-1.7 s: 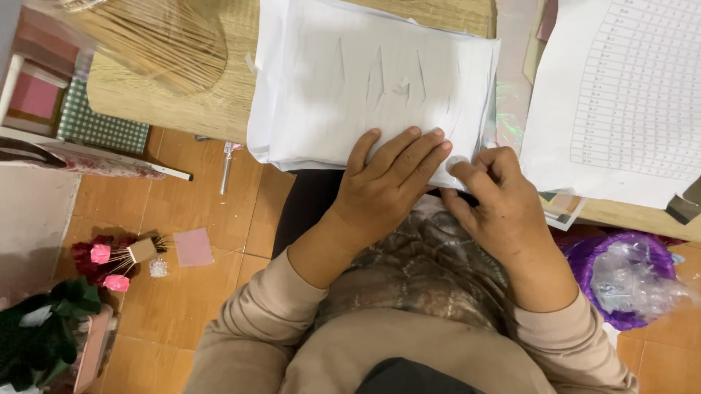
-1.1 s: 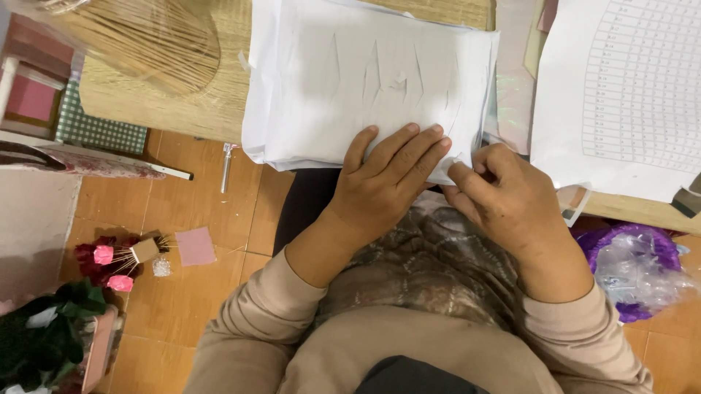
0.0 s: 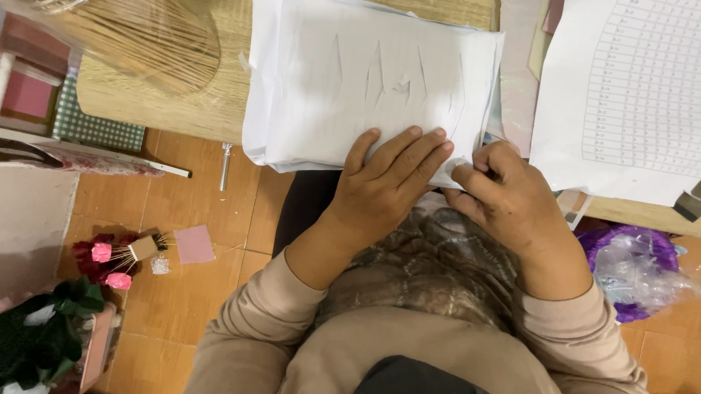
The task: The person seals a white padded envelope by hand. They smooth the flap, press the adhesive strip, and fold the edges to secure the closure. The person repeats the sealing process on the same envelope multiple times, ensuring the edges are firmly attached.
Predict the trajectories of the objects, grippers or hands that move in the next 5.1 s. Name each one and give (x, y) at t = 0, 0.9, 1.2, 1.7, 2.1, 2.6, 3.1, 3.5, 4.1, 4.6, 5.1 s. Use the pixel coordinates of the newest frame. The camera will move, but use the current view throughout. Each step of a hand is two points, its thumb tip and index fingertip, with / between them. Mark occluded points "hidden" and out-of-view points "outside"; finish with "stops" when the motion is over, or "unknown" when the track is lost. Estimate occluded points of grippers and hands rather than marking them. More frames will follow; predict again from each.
right hand: (450, 184)/(457, 173) (451, 186)/(460, 174) (448, 195)/(467, 168) (466, 167)/(466, 167) (498, 163)/(493, 167) (450, 193)/(484, 164) (450, 182)/(469, 162) (452, 189)/(478, 161) (454, 182)/(472, 167) (456, 179)/(461, 171) (458, 178)/(460, 175)

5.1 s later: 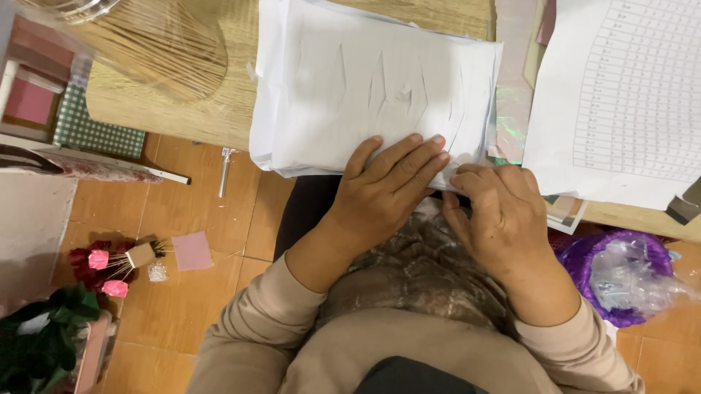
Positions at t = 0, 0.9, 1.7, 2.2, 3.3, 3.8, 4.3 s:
right hand: (455, 183)/(458, 180) (449, 183)/(461, 182) (448, 182)/(459, 179) (450, 183)/(465, 181) (464, 178)/(470, 174) (470, 170)/(470, 194) (462, 168)/(475, 193)

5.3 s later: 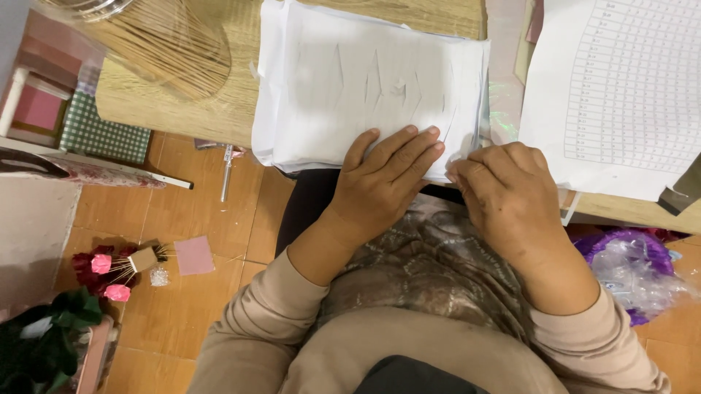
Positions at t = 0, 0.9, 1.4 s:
thin strip of adhesive tape: (451, 174) (456, 187) (461, 197)
left hand: (429, 165)/(442, 145) (435, 174)/(441, 145) (437, 176)/(444, 146)
right hand: (454, 166)/(456, 166) (466, 190)/(470, 193) (473, 208)/(475, 210)

